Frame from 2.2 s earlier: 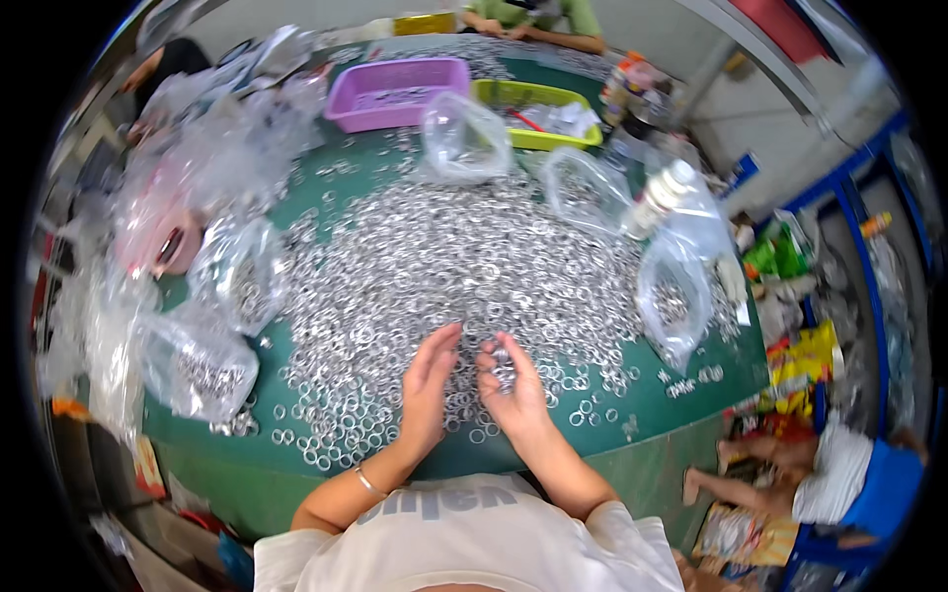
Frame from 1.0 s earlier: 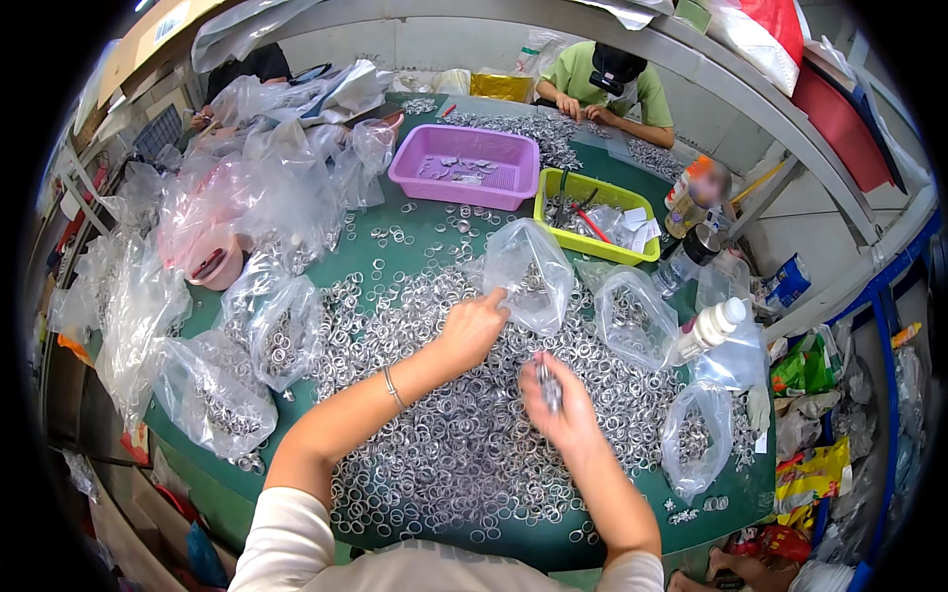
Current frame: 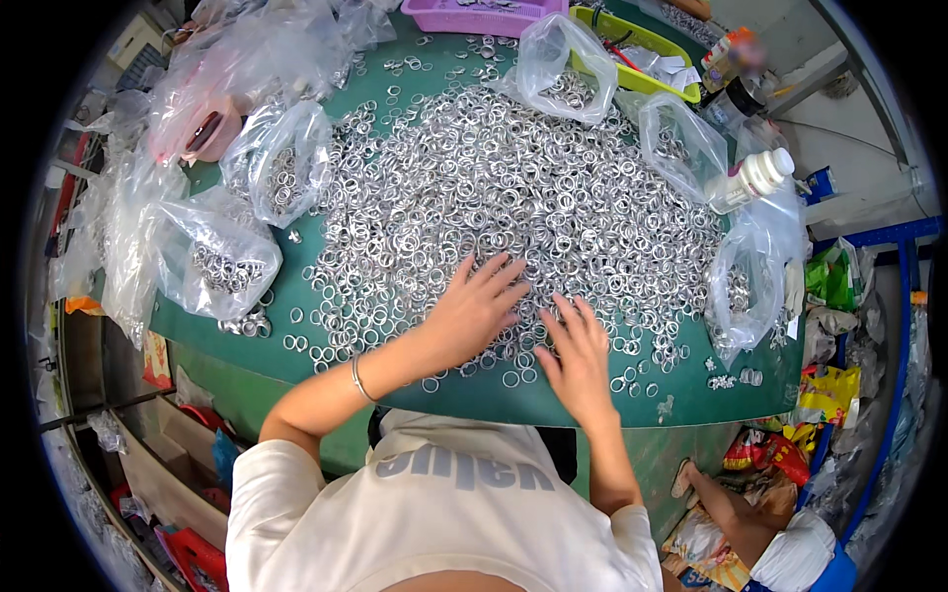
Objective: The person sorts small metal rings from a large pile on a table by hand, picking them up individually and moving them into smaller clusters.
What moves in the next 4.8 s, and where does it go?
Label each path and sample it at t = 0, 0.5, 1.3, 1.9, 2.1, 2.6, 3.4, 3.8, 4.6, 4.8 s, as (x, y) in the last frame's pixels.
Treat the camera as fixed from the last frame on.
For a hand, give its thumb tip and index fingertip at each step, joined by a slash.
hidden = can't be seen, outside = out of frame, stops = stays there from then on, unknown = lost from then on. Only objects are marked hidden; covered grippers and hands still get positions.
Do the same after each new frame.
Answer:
single metal ring: hidden hidden hidden (588, 339) (601, 339) (567, 344) (747, 383) hidden hidden hidden
left hand: (507, 316)/(524, 284) (543, 281)/(564, 251) (456, 338)/(474, 313) (477, 335)/(486, 313) (502, 328)/(510, 307) (516, 341)/(518, 327) (481, 317)/(489, 300) (479, 319)/(493, 294) (501, 332)/(519, 316) (506, 329)/(517, 319)
right hand: (541, 350)/(547, 315) (563, 294)/(585, 261) (582, 354)/(587, 341) (590, 346)/(591, 330) (597, 348)/(598, 333) (565, 348)/(563, 346) (747, 381)/(738, 394) (660, 359)/(658, 364) (590, 336)/(598, 331) (592, 330)/(597, 326)

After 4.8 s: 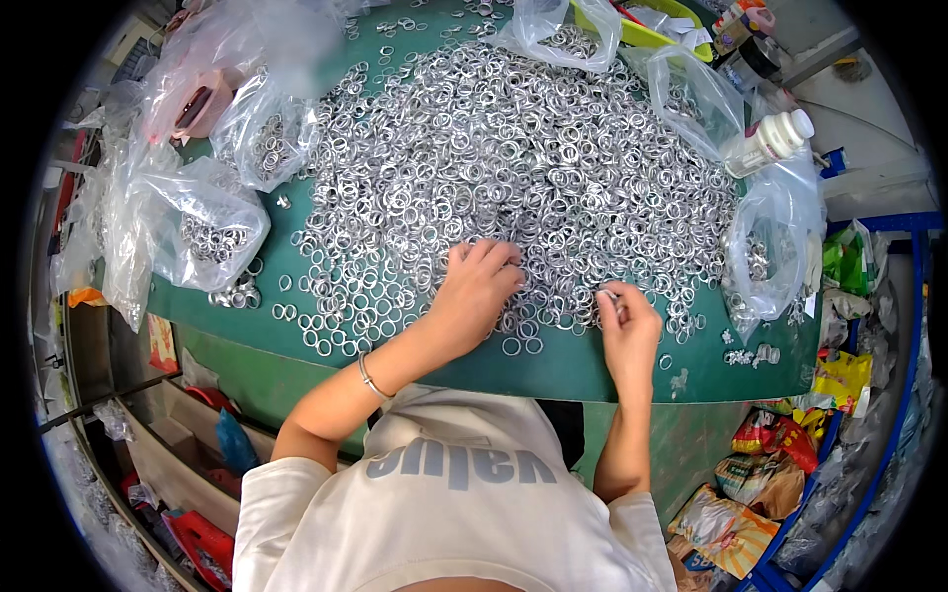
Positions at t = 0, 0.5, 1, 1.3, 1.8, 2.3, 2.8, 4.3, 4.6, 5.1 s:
bunch of metal rings: hidden (461, 265) hidden hidden hidden hidden (532, 249) hidden (519, 239) (559, 220)
bunch of metal rings: (612, 297) (619, 300) (627, 303) (643, 295) (614, 281) (653, 286) (647, 298) (633, 265) (634, 271) (636, 283)
left hand: (508, 291)/(519, 280) (476, 269)/(489, 269) (520, 281)/(516, 267) (513, 279)/(512, 264) (533, 275)/(538, 262) (590, 261)/(594, 253) (533, 233)/(548, 240) (570, 232)/(576, 219) (537, 227)/(546, 221) (578, 224)/(574, 222)
right hand: (601, 294)/(606, 290) (588, 303)/(595, 288) (611, 289)/(615, 292) (660, 287)/(653, 271) (602, 275)/(607, 269) (643, 289)/(641, 273) (673, 282)/(664, 301) (606, 241)/(601, 248) (603, 242)/(607, 243) (636, 242)/(626, 246)

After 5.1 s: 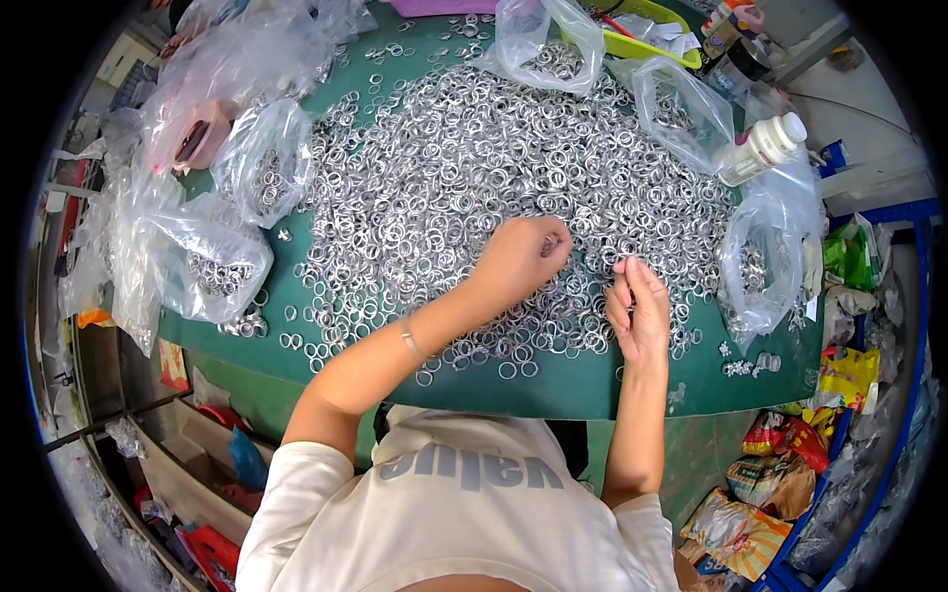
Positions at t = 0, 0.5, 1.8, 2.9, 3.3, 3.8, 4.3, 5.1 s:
bunch of metal rings: (550, 244) (475, 270) hidden (447, 255) (457, 256) (469, 258) (481, 259) (422, 288)
bunch of metal rings: (628, 303) hidden (591, 291) (599, 277) (579, 273) (559, 289) (589, 298) (572, 288)
left hand: (568, 248)/(565, 245) (490, 233)/(489, 261) (502, 249)/(501, 231) (449, 238)/(460, 229) (469, 244)/(470, 232) (514, 282)/(511, 273) (497, 258)/(496, 270) (426, 231)/(450, 261)
right hand: (627, 263)/(617, 267) (569, 268)/(574, 256) (578, 262)/(576, 262) (606, 238)/(597, 255) (548, 260)/(549, 257) (546, 282)/(549, 278) (559, 289)/(562, 294) (554, 270)/(552, 273)

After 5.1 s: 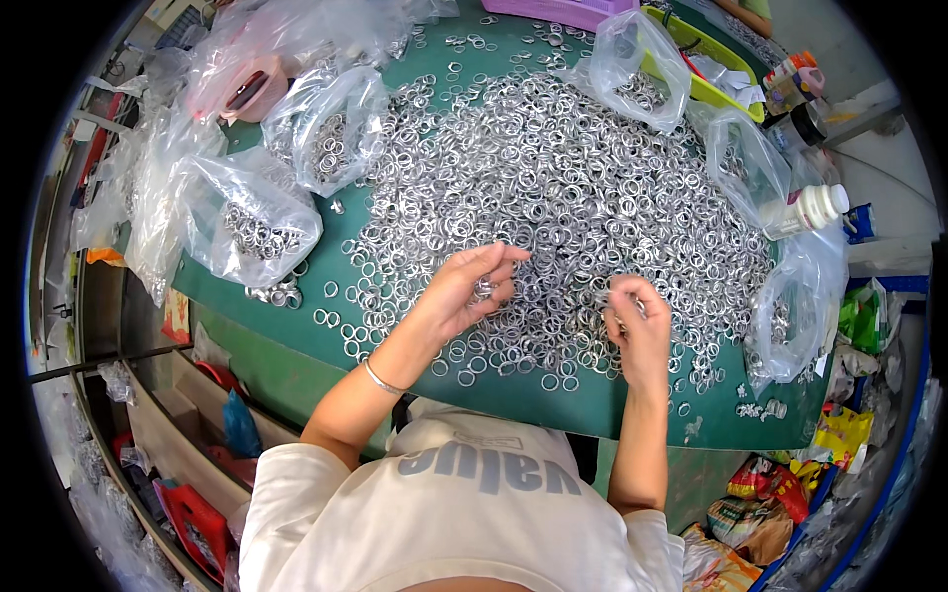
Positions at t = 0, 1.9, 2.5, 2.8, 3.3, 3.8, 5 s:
bunch of metal rings: (483, 289) hidden (466, 359) (467, 365) (469, 376) (515, 379) hidden
bunch of metal rings: (628, 314) (628, 368) (621, 371) (612, 373) (596, 377) (515, 379) hidden
left hand: (497, 233)/(516, 266) (513, 311)/(519, 307) (497, 363)/(498, 361) (503, 371)/(505, 360) (484, 369)/(495, 367) (503, 335)/(526, 338) (265, 230)/(252, 203)
right hand: (614, 293)/(611, 296) (597, 353)/(598, 347) (634, 359)/(626, 348) (539, 366)/(543, 357) (619, 367)/(601, 352) (488, 361)/(492, 359) (541, 365)/(544, 360)

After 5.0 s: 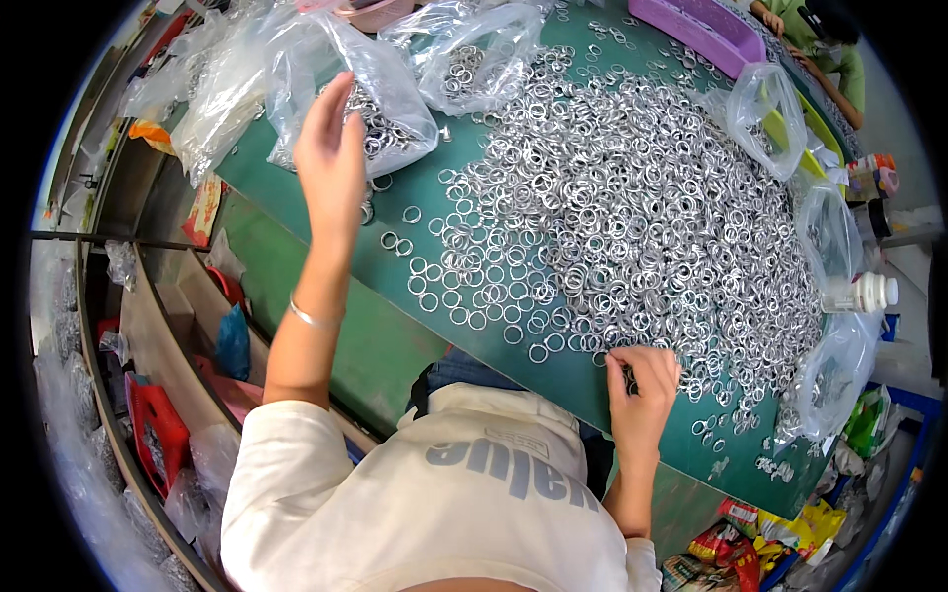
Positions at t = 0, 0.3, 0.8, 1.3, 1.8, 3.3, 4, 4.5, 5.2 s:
bunch of metal rings: hidden hidden (516, 286) (521, 289) (525, 291) (540, 296) (533, 286) (527, 278) hidden
bunch of metal rings: hidden hidden hidden (623, 338) (634, 339) (652, 360) (670, 339) (683, 324) (673, 320)
left hand: (368, 122)/(362, 90) (532, 311)/(543, 285) (525, 299)/(534, 277) (557, 329)/(557, 315) (541, 296)/(553, 280) (564, 298)/(564, 289) (556, 296)/(568, 288) (538, 263)/(539, 283) (594, 272)/(599, 258)
right hand: (612, 361)/(618, 357) (595, 369)/(604, 364) (633, 355)/(633, 346) (620, 341)/(629, 346) (617, 321)/(626, 332) (658, 344)/(658, 349) (628, 303)/(624, 287) (709, 291)/(690, 302) (679, 292)/(666, 297)

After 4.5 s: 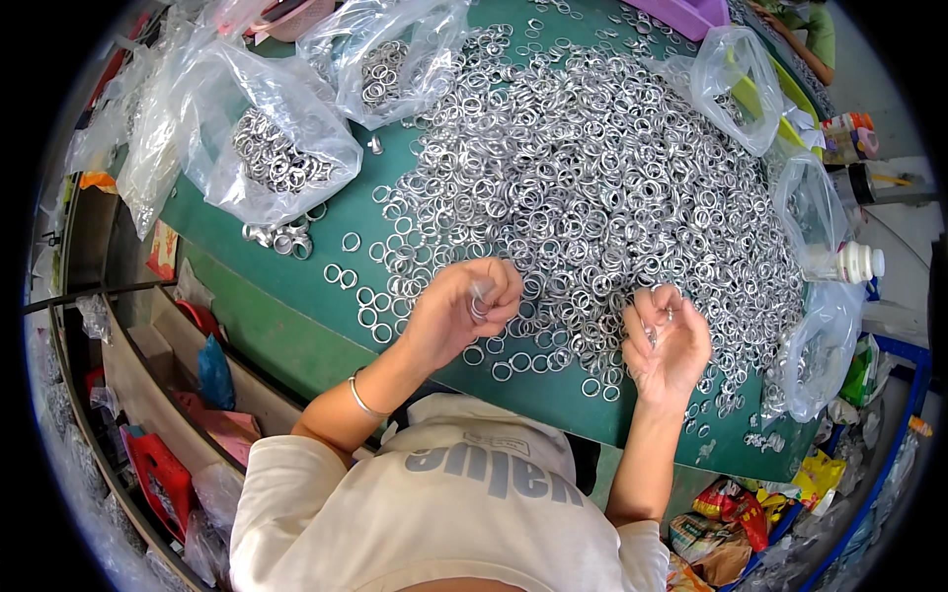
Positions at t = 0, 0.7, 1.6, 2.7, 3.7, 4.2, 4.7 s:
bunch of metal rings: (480, 300) hidden (536, 272) (528, 259) (547, 259) (577, 269) (553, 268)
bunch of metal rings: (655, 329) (644, 326) (631, 317) (639, 303) (674, 337) (644, 316) (689, 350)
left hand: (490, 283)/(494, 303) (555, 277)/(559, 261) (569, 264)/(571, 265) (563, 226)/(553, 252) (576, 245)/(577, 251) (589, 276)/(589, 267) (574, 238)/(590, 268)
right hand: (683, 290)/(661, 306) (649, 295)/(635, 301) (604, 293)/(615, 286) (631, 284)/(636, 279) (690, 290)/(665, 291) (617, 308)/(622, 297) (704, 328)/(695, 343)

